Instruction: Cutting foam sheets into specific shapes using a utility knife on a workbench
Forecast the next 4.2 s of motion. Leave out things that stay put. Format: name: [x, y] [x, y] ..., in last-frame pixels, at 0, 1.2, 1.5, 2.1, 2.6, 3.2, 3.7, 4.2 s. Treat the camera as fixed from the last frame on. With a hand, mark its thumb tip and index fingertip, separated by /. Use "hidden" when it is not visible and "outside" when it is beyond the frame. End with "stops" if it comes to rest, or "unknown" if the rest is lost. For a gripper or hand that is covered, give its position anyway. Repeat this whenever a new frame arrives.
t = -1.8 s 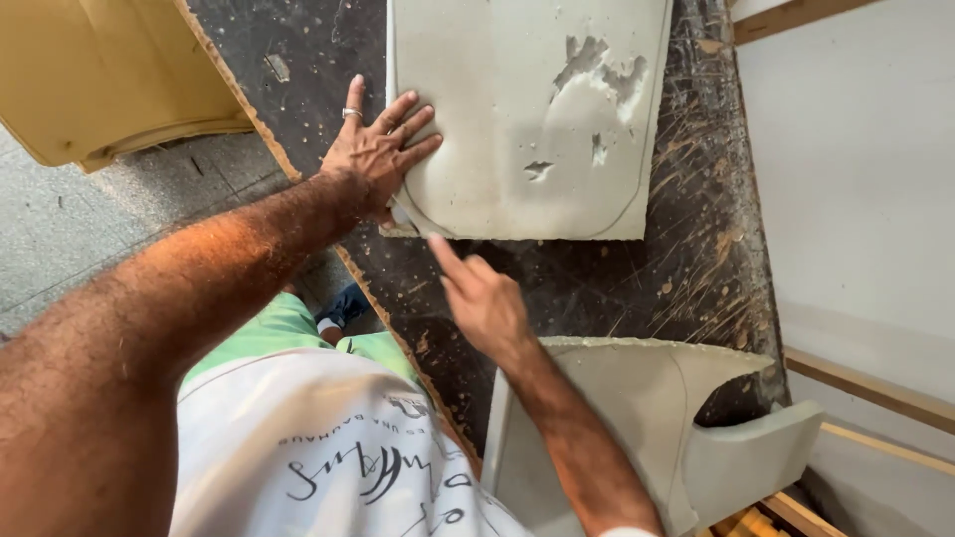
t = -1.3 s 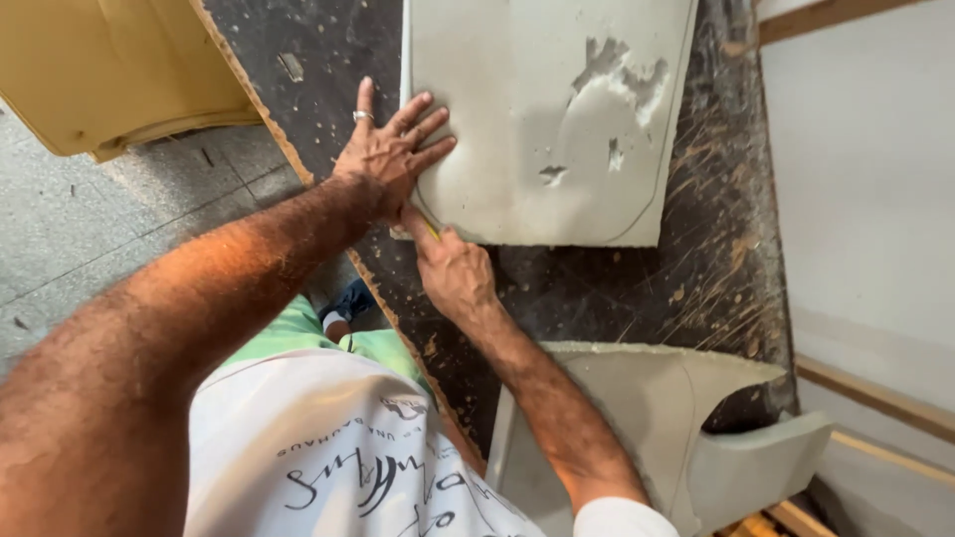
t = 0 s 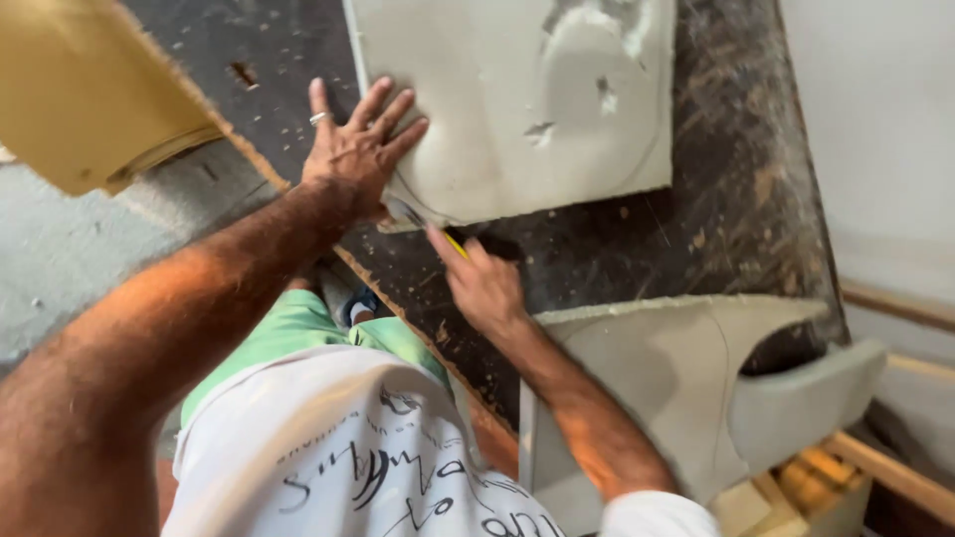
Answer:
yellow utility knife: [451, 242] [489, 282] [439, 252] [410, 260] [382, 267] [352, 230] [327, 199] [411, 278]
gray foam sheet with torn holes: [515, 82] [520, 97] [474, 82] stops
left hand: [396, 235]/[430, 124] [180, 257]/[157, 212] [278, 186]/[269, 147] [305, 213]/[338, 97] [300, 213]/[340, 97] [297, 211]/[340, 98] [290, 215]/[341, 95] [289, 219]/[339, 98]
right hand: [459, 272]/[435, 234] [467, 275]/[486, 288] [409, 276]/[421, 259] [323, 200]/[307, 160] [396, 304]/[377, 246] [334, 220]/[316, 166] [340, 233]/[325, 170] [418, 306]/[402, 257]

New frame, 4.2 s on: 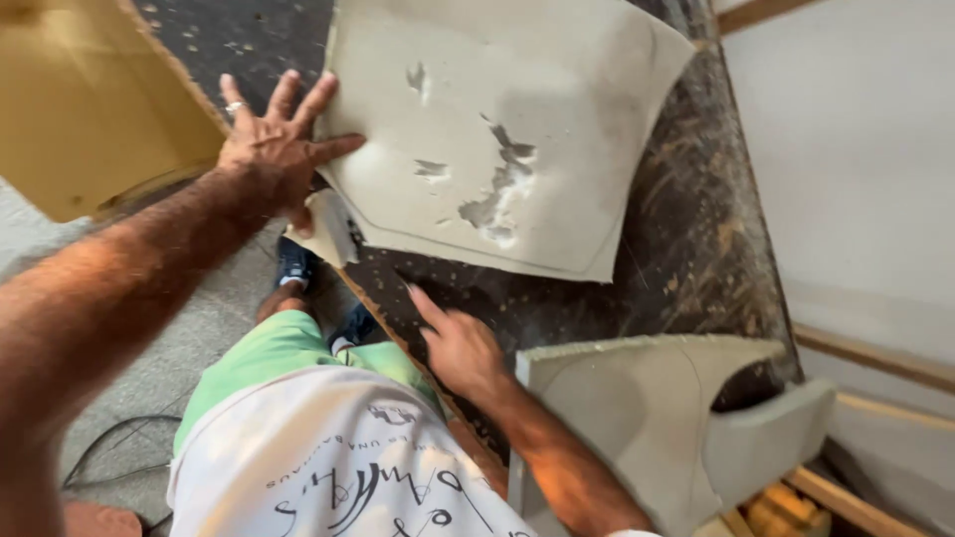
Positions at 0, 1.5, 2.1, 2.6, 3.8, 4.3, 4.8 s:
yellow utility knife: [421, 304] [377, 249] [212, 150] [300, 231] [205, 183] [205, 172] [187, 192]
gray foam sheet with torn holes: [492, 134] [437, 128] [408, 119] [402, 129] [406, 130] [408, 129] [385, 137]
thin foam strip offcut: hidden hidden hidden hidden [255, 173] [258, 178] [249, 196]
left hand: [308, 245]/[363, 138] [247, 134]/[249, 135] [228, 132]/[234, 133] [222, 144]/[229, 148] [219, 156]/[228, 157] [219, 163]/[228, 165] [203, 157]/[214, 173]
right hand: [426, 330]/[413, 284] [368, 272]/[374, 243] [251, 186]/[217, 135] [332, 265]/[309, 231] [243, 226]/[207, 188] [253, 222]/[214, 182] [234, 237]/[188, 180]

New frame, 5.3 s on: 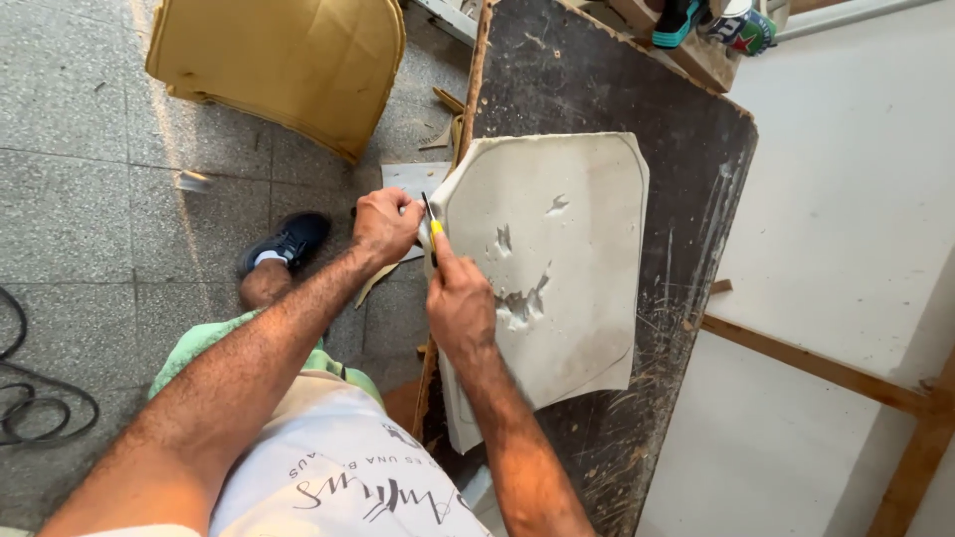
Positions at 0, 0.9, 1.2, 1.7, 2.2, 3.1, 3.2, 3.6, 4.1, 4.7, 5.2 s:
yellow utility knife: [434, 230] [443, 304] [436, 297] [445, 343] [544, 374] [561, 362] [538, 355] [506, 284] [506, 305] [506, 327] [510, 323]
gray foam sheet with torn holes: [537, 272] [538, 274] [534, 275] [533, 283] [516, 281] [616, 248] [602, 237] [616, 243] stops
thin foam strip offcut: [424, 239] [424, 274] [417, 278] [401, 278] hidden hidden hidden hidden hidden hidden hidden
left hand: [415, 200]/[415, 210] [431, 212]/[427, 198] [448, 228]/[424, 203] [442, 229]/[393, 236] [389, 292]/[371, 280] [490, 266]/[480, 256] [468, 246]/[458, 232] [485, 239]/[535, 192] [485, 224]/[524, 204] [478, 232]/[522, 204] [468, 234]/[522, 203]
right hand: [440, 272]/[437, 235] [452, 342]/[448, 302] [438, 339]/[435, 300] [455, 383]/[454, 346] [527, 376]/[557, 368] [556, 373]/[554, 360] [544, 364]/[533, 353] [495, 285]/[525, 242] [479, 254]/[483, 210] [503, 345]/[499, 307] [484, 262]/[486, 222]

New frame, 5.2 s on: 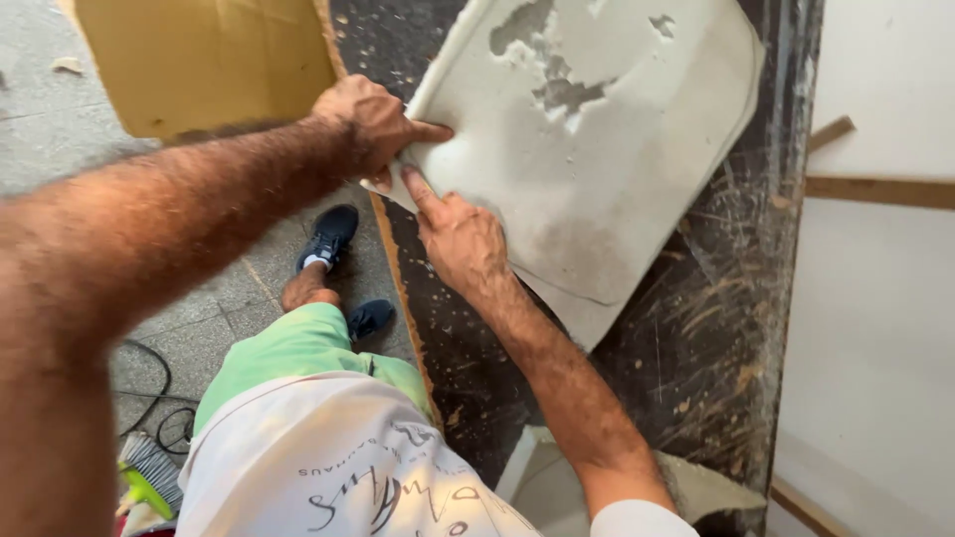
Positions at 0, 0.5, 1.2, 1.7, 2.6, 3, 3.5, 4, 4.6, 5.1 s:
yellow utility knife: [484, 274] [478, 269] [533, 297] [571, 317] [572, 402] [483, 369] [492, 217] [495, 301] [497, 392] [473, 268]
gray foam sheet with torn holes: [582, 131] [582, 131] [582, 131] [582, 131] [509, 198] [570, 189] [599, 155] stops
left hand: [384, 191]/[447, 127] [380, 193]/[448, 125] [377, 192]/[443, 124] [370, 184]/[447, 128] [297, 110]/[301, 93] [443, 133]/[436, 86] [462, 244]/[510, 129] [442, 253]/[513, 146] stops
right hand: [422, 215]/[404, 168] [492, 313]/[479, 265] [424, 216]/[402, 167] [550, 331]/[571, 288] [547, 389]/[563, 404] [474, 347]/[487, 362] [469, 264]/[494, 212] [450, 233]/[458, 198] [499, 391]/[492, 340] [471, 285]/[471, 231]

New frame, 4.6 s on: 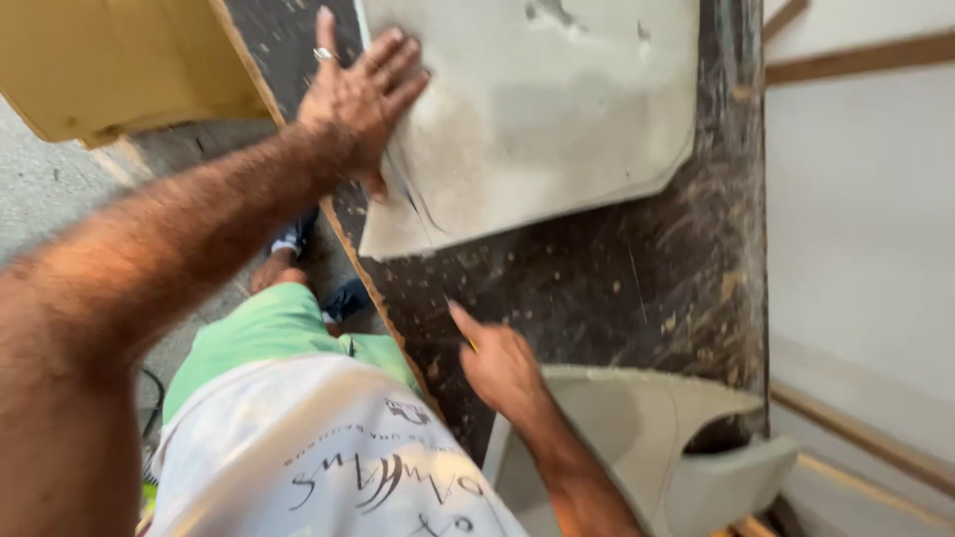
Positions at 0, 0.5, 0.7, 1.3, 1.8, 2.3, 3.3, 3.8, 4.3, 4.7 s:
yellow utility knife: [467, 337] [418, 213] [418, 209] [444, 223] [390, 172] [457, 286] [420, 217] [438, 352] [371, 359] [291, 432]
gray foam sheet with torn holes: [530, 78] [530, 78] [530, 78] [530, 78] [530, 78] [530, 78] [530, 78] [507, 93] outside hidden
triangular foam offcut: [391, 227] [391, 227] [391, 227] [403, 224] [383, 240] [406, 235] [183, 331] hidden hidden hidden
left hand: [388, 206]/[436, 72] [385, 206]/[435, 73] [390, 205]/[438, 74] [404, 162]/[380, 160] [379, 151]/[373, 169] [381, 153]/[374, 167] [264, 270]/[205, 276] [411, 159]/[399, 144] outside outside
right hand: [468, 335]/[455, 286] [420, 232]/[408, 173] [423, 241]/[415, 185] [439, 248]/[448, 190] [402, 206]/[391, 155] [459, 321]/[453, 280] [416, 240]/[412, 187] [426, 361]/[444, 322] [368, 371]/[364, 334] [277, 447]/[300, 397]

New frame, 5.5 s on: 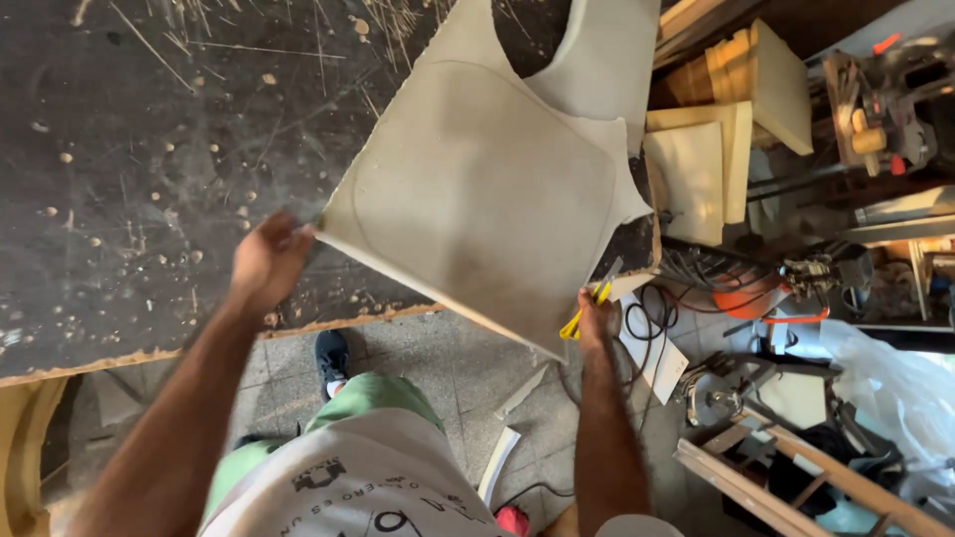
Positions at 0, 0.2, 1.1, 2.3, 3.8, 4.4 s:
yellow utility knife: [591, 303] [572, 298] [119, 339] [270, 417] [181, 322] [158, 297]
gray foam sheet with curved cutouts: [477, 201] [471, 196] [176, 135] [178, 158] [174, 171] [179, 188]
small foam corner offcut: hidden hidden hidden [132, 362] [168, 379] outside
left hand: [313, 233]/[299, 224] [316, 229]/[310, 229] [118, 316]/[118, 328] [132, 365]/[97, 278] [195, 359]/[169, 367] outside
right hand: [576, 288]/[581, 299] [559, 278]/[576, 285] [132, 354]/[74, 305] [268, 428]/[239, 390] [176, 351]/[184, 303] [138, 307]/[167, 319]

